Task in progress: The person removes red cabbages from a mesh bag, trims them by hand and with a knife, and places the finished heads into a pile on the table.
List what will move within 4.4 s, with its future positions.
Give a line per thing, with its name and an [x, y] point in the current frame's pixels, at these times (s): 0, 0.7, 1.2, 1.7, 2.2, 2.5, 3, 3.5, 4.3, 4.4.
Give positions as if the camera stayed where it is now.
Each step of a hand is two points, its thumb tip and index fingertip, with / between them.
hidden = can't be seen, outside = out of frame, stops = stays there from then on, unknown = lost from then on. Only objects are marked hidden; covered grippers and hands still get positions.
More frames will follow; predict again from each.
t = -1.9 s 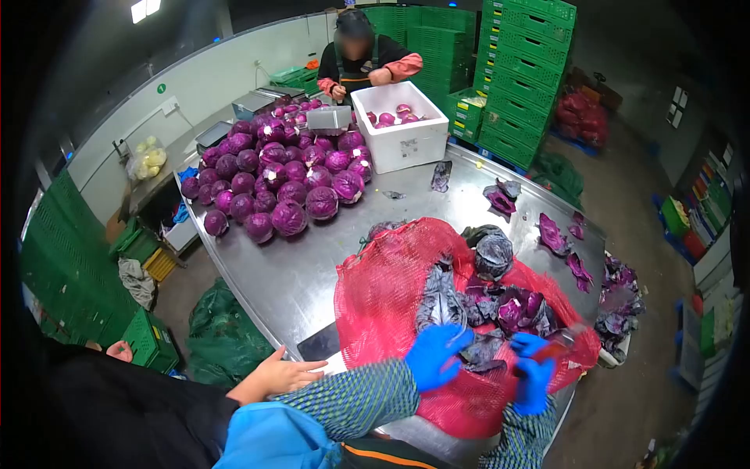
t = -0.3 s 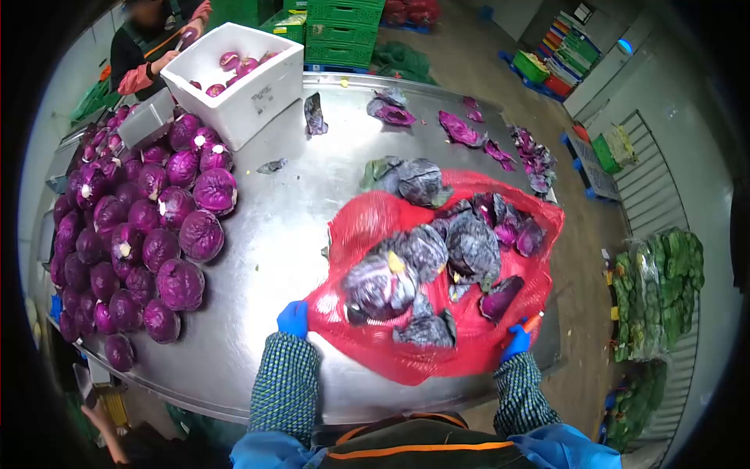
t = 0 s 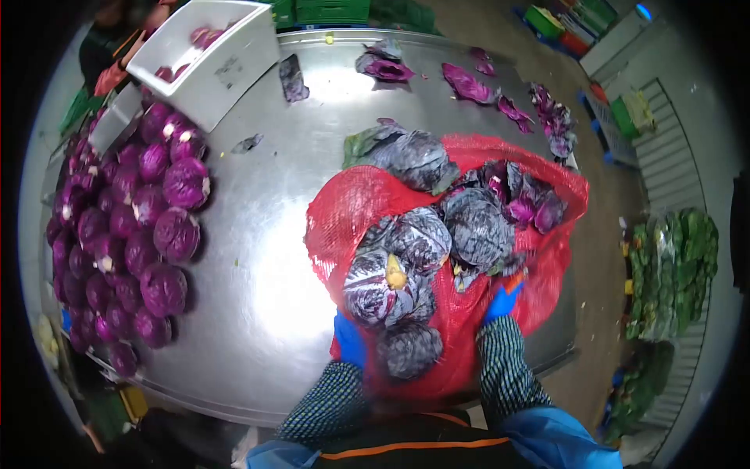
red mesh bag: [448, 276] [467, 275] stops
curved knife with orange handle: [514, 279] [541, 334] [487, 300] [447, 335] [441, 345] [435, 356] [427, 332] [456, 314] [399, 351] [402, 311]
small red cabbage: [410, 349] [410, 349] [410, 349] [398, 383] [404, 371] [399, 361] [395, 363] [395, 387] [399, 388] [402, 391]
left hand: [362, 321]/[349, 308] [397, 357]/[414, 343] [392, 332]/[379, 301] [423, 387]/[388, 366] [425, 367]/[392, 344] [425, 362]/[399, 342] [425, 351]/[394, 332] [405, 386]/[361, 355] [416, 382]/[373, 365] [420, 385]/[375, 368]
right hand: [500, 286]/[520, 278] [517, 351]/[523, 335] [469, 320]/[474, 292] [455, 355]/[449, 338] [454, 366]/[447, 341] [433, 364]/[435, 353] [428, 341]/[432, 331] [449, 342]/[448, 322] [418, 360]/[402, 340] [416, 323]/[406, 303]

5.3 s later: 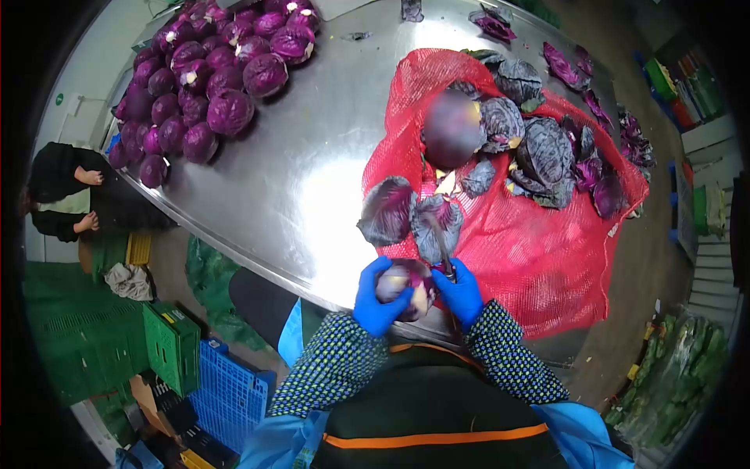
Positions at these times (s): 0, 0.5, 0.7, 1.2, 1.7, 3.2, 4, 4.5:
curved knife with orange handle: [445, 258] [469, 283] [497, 251] [486, 246] [467, 255] [504, 234] [508, 237] [535, 259]
small red cabbage: [404, 288] [442, 289] [443, 276] [444, 280] [448, 261] [402, 237] [393, 248] [394, 220]
left hand: [408, 296]/[384, 261] [448, 322]/[433, 274] [434, 272]/[424, 250] [435, 311]/[451, 264] [453, 289]/[440, 232] [425, 284]/[374, 230] [399, 297]/[338, 232] [352, 282]/[366, 230]
right hand: [436, 273]/[437, 264] [448, 317]/[465, 279] [472, 277]/[476, 262] [467, 259]/[464, 256] [484, 290]/[478, 266] [497, 254]/[499, 236] [471, 261]/[481, 257] [505, 291]/[516, 281]

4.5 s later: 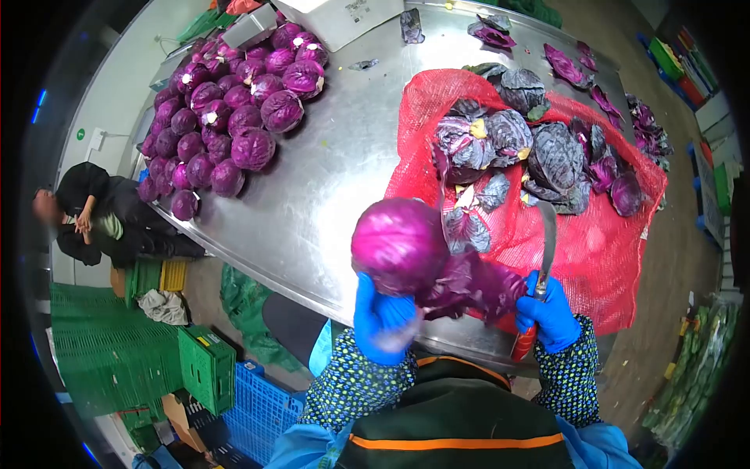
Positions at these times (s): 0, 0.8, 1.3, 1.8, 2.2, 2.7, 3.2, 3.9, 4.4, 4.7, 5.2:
curved knife with orange handle: [545, 270] [550, 254] [455, 303] [492, 266] [457, 286] [452, 288] [458, 301] [538, 245] [512, 264] [553, 260] [494, 304]
small red cabbage: [400, 245] [429, 286] [414, 291] [423, 298] [416, 289] [419, 293] [423, 299] [428, 300] [427, 292] [405, 273] [323, 236]
left hand: [364, 302]/[376, 256] [429, 344]/[388, 249] [426, 338]/[410, 276] [427, 345]/[424, 278] [436, 336]/[405, 264] [439, 339]/[407, 268] [437, 342]/[423, 278] [444, 360]/[400, 267] [442, 341]/[414, 271] [367, 290]/[396, 253] [293, 238]/[318, 217]
right hand: [516, 303]/[528, 293] [519, 258]/[502, 254] [469, 303]/[458, 269] [469, 312]/[467, 275] [481, 302]/[473, 273] [482, 296]/[466, 258] [470, 306]/[464, 270] [508, 268]/[504, 260] [477, 283]/[482, 269] [542, 263]/[534, 260] [490, 316]/[484, 320]

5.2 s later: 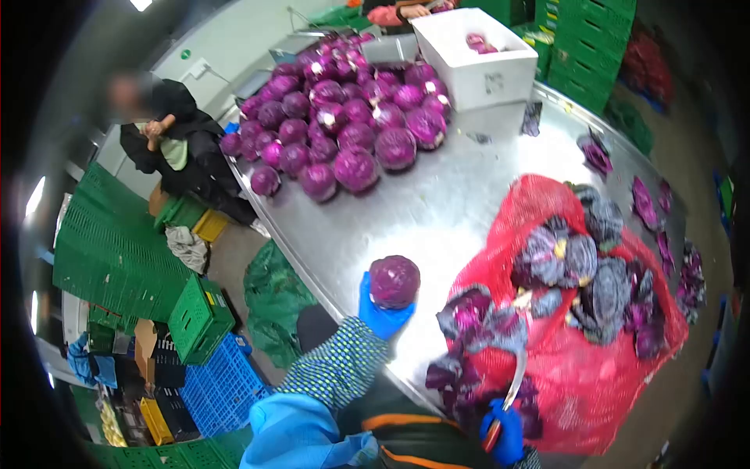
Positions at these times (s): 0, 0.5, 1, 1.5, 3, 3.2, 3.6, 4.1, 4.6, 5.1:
curved knife with orange handle: [510, 396] [574, 357] [573, 261] [553, 396] [496, 379] [506, 358] [540, 356] [506, 371] [521, 342] [516, 363]
small red cabbage: [394, 281] [301, 126] stops
large red cabbage: [544, 257] [544, 257] [541, 252] [543, 359] [486, 351] [462, 345] [481, 354] [478, 356] [475, 362] [465, 373]
left hand: [374, 275]/[401, 265] [300, 136]/[307, 138] [537, 271]/[513, 230] [520, 374]/[548, 327] [497, 367]/[496, 320] [449, 345]/[442, 310] [476, 382]/[479, 327] [481, 382]/[476, 327] [475, 387]/[472, 335] [449, 361]/[450, 347]
right hand: [502, 405]/[496, 406] [557, 373]/[551, 374] [562, 263]/[562, 264] [544, 397]/[542, 386] [480, 393]/[488, 393] [486, 374]/[488, 370] [508, 364]/[519, 353] [506, 393]/[518, 369] [514, 354]/[521, 337] [497, 371]/[516, 350]

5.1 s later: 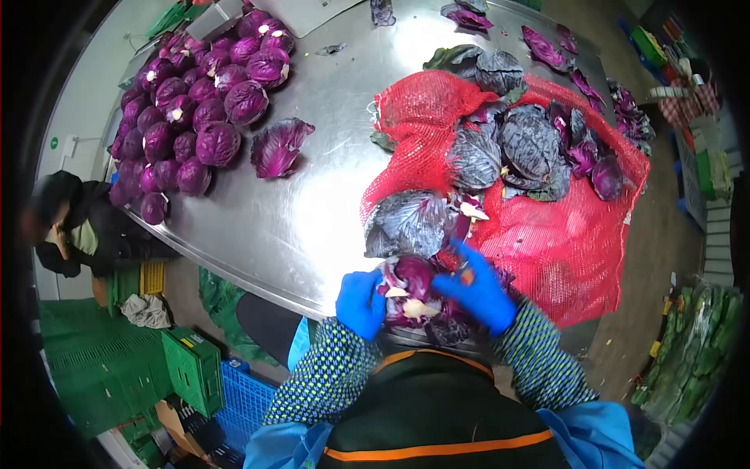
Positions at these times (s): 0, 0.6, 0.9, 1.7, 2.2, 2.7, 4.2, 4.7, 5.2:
curved knife with orange handle: [459, 258] [453, 272] [443, 246] [446, 239] [449, 245] [430, 266] [452, 265] [447, 269] [441, 269]
large red cabbage: [408, 293] [420, 288] [399, 285] [405, 281] [411, 286] [421, 273] [424, 301] [413, 305] [396, 308]
left hand: [384, 287]/[376, 272] [417, 280]/[419, 257] [363, 251]/[359, 243] [354, 277]/[342, 274] [342, 236]/[325, 222] [439, 302]/[404, 241] [424, 315]/[421, 278] [410, 302]/[414, 282] [399, 319]/[369, 282]
right hand: [441, 276]/[453, 243] [430, 302]/[440, 272] [418, 274]/[431, 251] [425, 260]/[432, 241] [431, 269]/[436, 244] [456, 302]/[450, 275] [441, 297]/[442, 278] [436, 307]/[435, 275] [428, 295]/[426, 286]

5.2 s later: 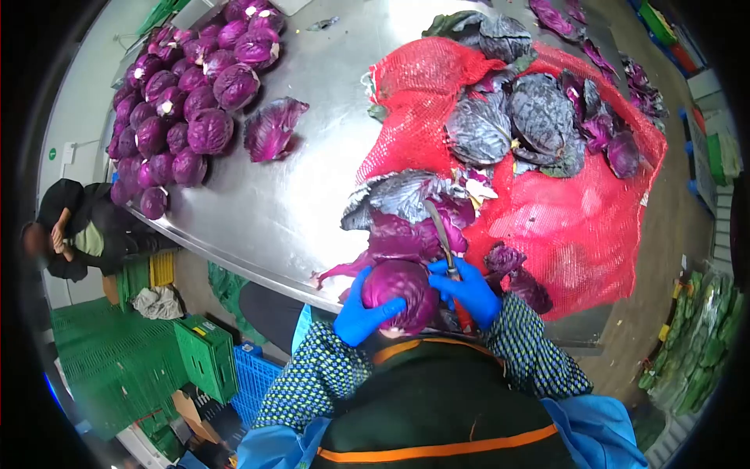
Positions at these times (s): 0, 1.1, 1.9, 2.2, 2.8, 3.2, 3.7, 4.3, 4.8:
curved knife with orange handle: [448, 252] [613, 218] [513, 245] [504, 233] [486, 262] [498, 239] [532, 281] [557, 261] [537, 237]
large red cabbage: [400, 295] [430, 268] [455, 268] [446, 273] [436, 277] [436, 283] [488, 268] [491, 274] [472, 283]
left hand: [402, 308]/[371, 267] [438, 310]/[423, 237] [477, 306]/[450, 246] [465, 311]/[431, 252] [419, 295]/[427, 252] [410, 264]/[418, 219] [491, 307]/[488, 233] [499, 308]/[483, 239] [466, 304]/[459, 251]
right hand: [433, 281]/[432, 271] [578, 236]/[595, 211] [513, 262]/[516, 236] [479, 259]/[490, 240] [467, 292]/[472, 270] [493, 262]/[499, 250] [527, 310]/[538, 282] [534, 281]/[554, 258] [516, 252]/[517, 244]

